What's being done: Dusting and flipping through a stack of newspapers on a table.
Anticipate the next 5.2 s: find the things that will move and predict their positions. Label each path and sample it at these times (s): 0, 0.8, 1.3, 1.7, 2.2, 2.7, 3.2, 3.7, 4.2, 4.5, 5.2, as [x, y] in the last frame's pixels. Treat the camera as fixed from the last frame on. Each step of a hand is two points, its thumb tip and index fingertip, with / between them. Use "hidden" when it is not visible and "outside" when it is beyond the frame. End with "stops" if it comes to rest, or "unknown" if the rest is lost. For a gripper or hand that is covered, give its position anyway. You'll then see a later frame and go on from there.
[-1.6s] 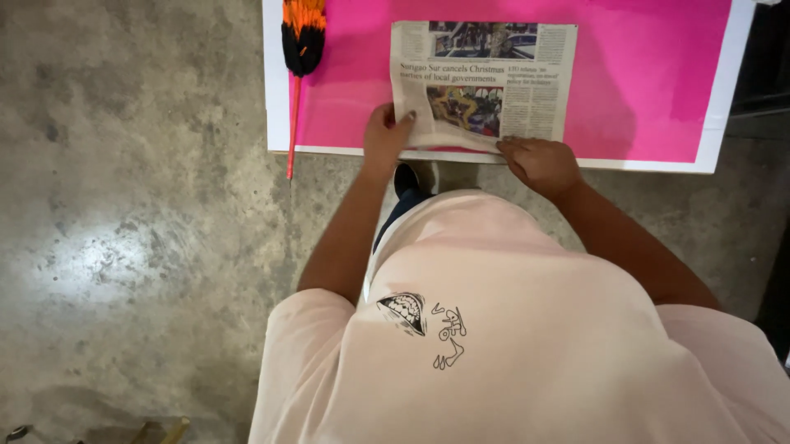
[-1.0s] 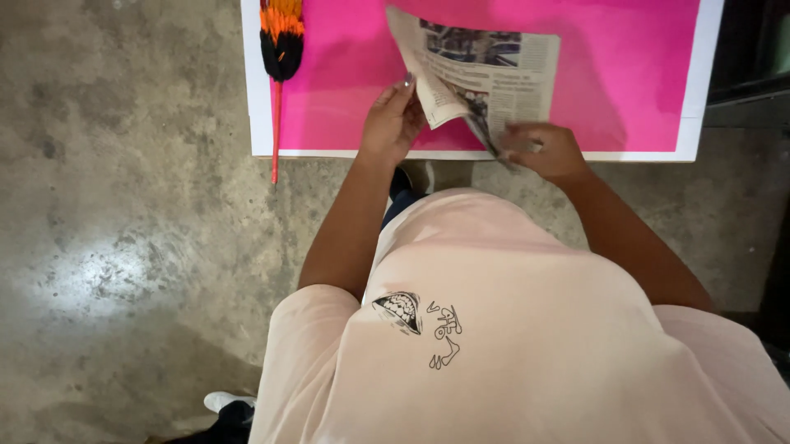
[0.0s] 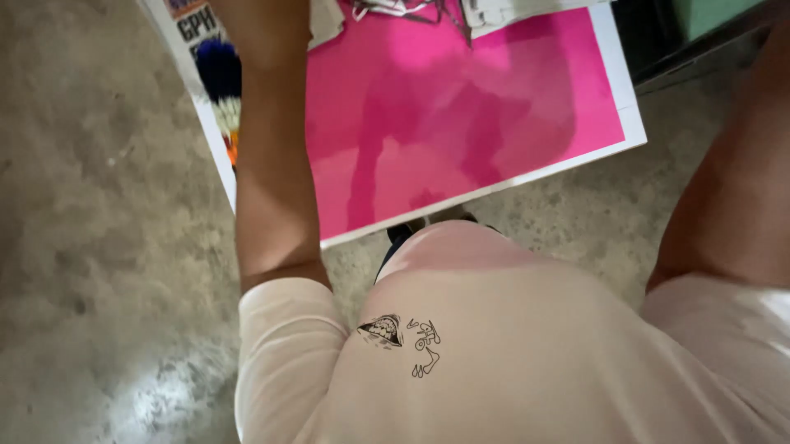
Gold Star Daily newspaper with 'Oro schools secure' headline: [468, 70] [491, 35] [534, 10] outside outside [562, 2] outside [476, 12] [460, 27] [462, 23] [477, 16]
left hand: outside [424, 60]/[416, 60] [444, 62]/[441, 58] [463, 42]/[458, 36] [540, 2]/outside outside outside [292, 31]/[291, 51] [394, 35]/[391, 29] [504, 111]/[484, 72] [511, 121]/[494, 81]
right hand: [607, 98]/[608, 89] [550, 66]/[569, 48] outside outside outside outside outside outside outside outside outside

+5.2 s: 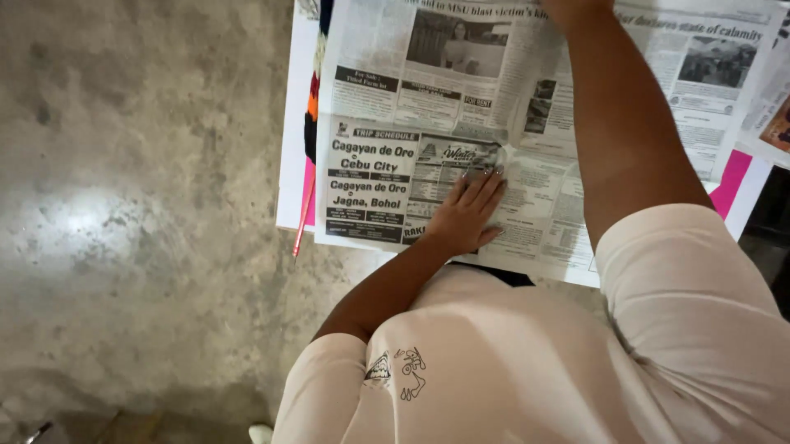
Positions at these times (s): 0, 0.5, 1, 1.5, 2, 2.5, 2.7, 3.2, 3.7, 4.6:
Gold Star Daily newspaper with 'Oro schools secure' headline: [515, 130] [515, 124] [508, 115] [511, 121] [522, 119] [522, 119] [522, 119] [544, 61] [541, 18] outside
multicolored yarn duster with red handle: [312, 99] [312, 99] [312, 99] [312, 99] [286, 80] [431, 183] [369, 154] [367, 106] [314, 63] [429, 49]
left hand: [502, 229]/[504, 184] [499, 250]/[508, 198] [495, 237]/[499, 183] [336, 167]/[325, 140] [285, 194]/[276, 188] [375, 267]/[369, 254] [349, 267]/[339, 252] [367, 226]/[356, 209] [357, 202]/[346, 198] [414, 178]/[396, 159]
right hand: [501, 18]/outside [493, 35]/outside [471, 112]/[496, 68] [499, 121]/[526, 78] [487, 190]/[512, 157] [487, 213]/[486, 183] [498, 200]/[494, 171] [493, 121]/[493, 100] [440, 68]/[438, 50] [504, 89]/[502, 42]

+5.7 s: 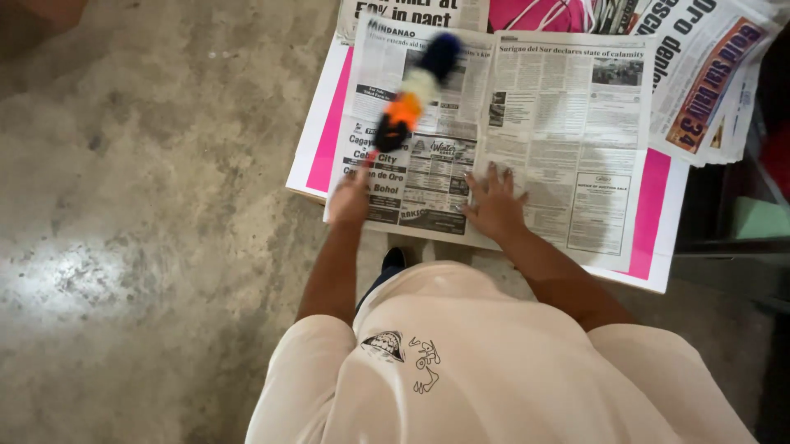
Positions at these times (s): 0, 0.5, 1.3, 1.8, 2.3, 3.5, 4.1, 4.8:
Gold Star Daily newspaper with 'Oro schools secure' headline: [483, 136] [477, 117] [477, 117] [477, 117] [459, 116] [430, 103] [425, 95] [406, 74]
multicolored yarn duster with red handle: [405, 110] [406, 73] [494, 215] [515, 208] [561, 125] [518, 50] [392, 25] [424, 9]
left hand: [359, 189]/[364, 163] [381, 171]/[385, 168] [451, 228]/[459, 197] [448, 230]/[461, 192] [437, 231]/[452, 195] [434, 180]/[424, 151] [351, 171]/[324, 146] [400, 175]/[387, 151]
right hand: [465, 207]/[467, 175] [461, 191]/[462, 160] [532, 284]/[525, 264] [545, 289]/[542, 274] [558, 218]/[563, 188] [525, 151]/[531, 115] [445, 106]/[439, 89] [460, 103]/[458, 89]

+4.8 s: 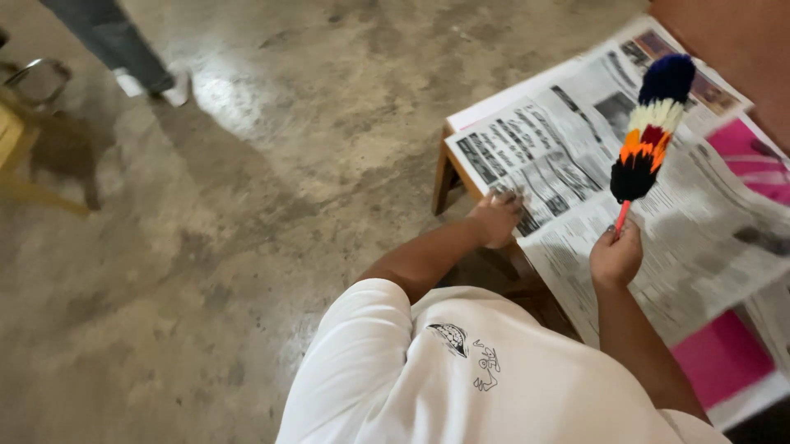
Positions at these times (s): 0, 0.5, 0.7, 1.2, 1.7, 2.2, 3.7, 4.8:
Gold Star Daily newspaper with 'Oro schools secure' headline: [605, 179] [589, 198] [593, 203] [620, 220] [613, 223] [603, 209] [606, 229] [625, 256]
multicolored yarn duster with red handle: [644, 146] [766, 283] outside outside outside stops
left hand: [514, 240]/[519, 214] [523, 292]/[564, 284] [526, 300]/[567, 291] [565, 320]/[563, 317] [566, 299]/[565, 294] [573, 298]/[582, 287] [592, 291]/[573, 285] [529, 237]/[519, 246]
right hand: [612, 231]/[620, 221] [674, 346]/[695, 341] [689, 388]/[720, 381] [725, 398]/[772, 396] [709, 379]/[696, 371] [698, 344]/[710, 355] [719, 351]/[719, 344] [715, 356]/[723, 370]

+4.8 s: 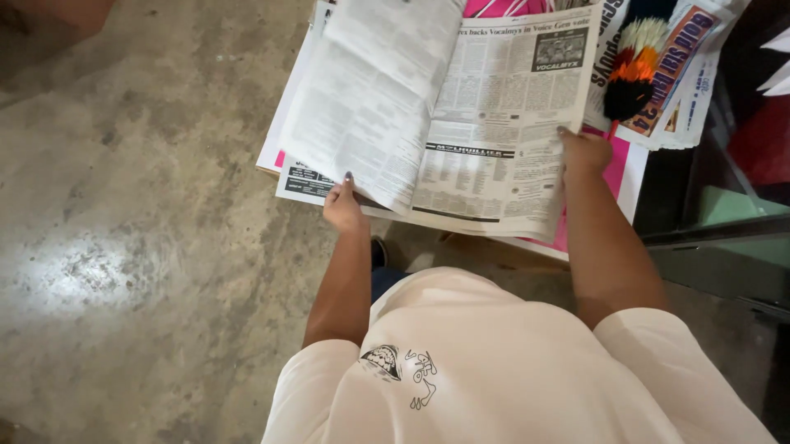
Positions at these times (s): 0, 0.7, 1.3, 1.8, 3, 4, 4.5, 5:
Gold Star Daily newspaper with 'Oro schools secure' headline: [432, 121] [444, 107] [441, 130] [444, 135] [444, 135] [469, 119] [470, 118] [511, 130]
multicolored yarn duster with red handle: [636, 65] [636, 65] [636, 65] [636, 65] [636, 65] [523, 154] [563, 189] [566, 142]
left hand: [347, 176]/[347, 190] [332, 179]/[333, 179] [289, 181]/[290, 182] [335, 181]/[320, 149] [427, 223]/[434, 185] [434, 216]/[453, 186] [416, 226]/[445, 197] [406, 204]/[434, 164]
right hand: [558, 133]/[573, 138] [583, 135]/[587, 142] [592, 173]/[594, 168] [524, 194]/[542, 156] [585, 208]/[600, 189] [500, 255]/[500, 252] [540, 279]/[540, 264] [554, 223]/[554, 229]

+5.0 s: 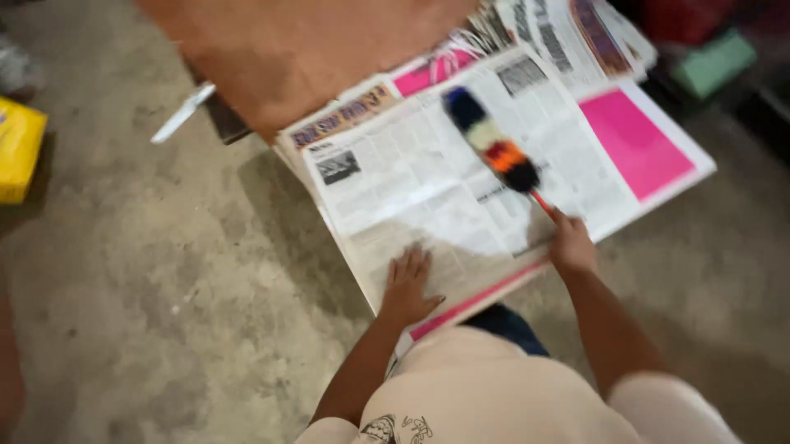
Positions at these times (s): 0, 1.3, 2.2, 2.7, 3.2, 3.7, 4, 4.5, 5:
Gold Star Daily newspaper with 'Oro schools secure' headline: [457, 183] [456, 185] [472, 224] [491, 223] [451, 237] [467, 265] [502, 257] [554, 252] [569, 255]
multicolored yarn duster with red handle: [502, 157] [485, 162] [503, 216] [610, 241] [454, 295] [493, 271] [623, 226] [650, 200] [694, 176]
left hand: [439, 303]/[429, 255] [379, 266]/[328, 268] [359, 272]/[359, 255] [344, 269]/[341, 252] [338, 290]/[329, 276] [354, 329]/[347, 313] [385, 300]/[368, 295] [449, 308]/[435, 299] [448, 319]/[445, 307]
right hand: [557, 209]/[561, 211] [508, 232]/[521, 205] [514, 296]/[519, 277] [588, 299]/[600, 275] [449, 391]/[457, 363] [491, 368]/[503, 355] [646, 313]/[657, 321] [684, 282]/[688, 282] [713, 265]/[725, 266]

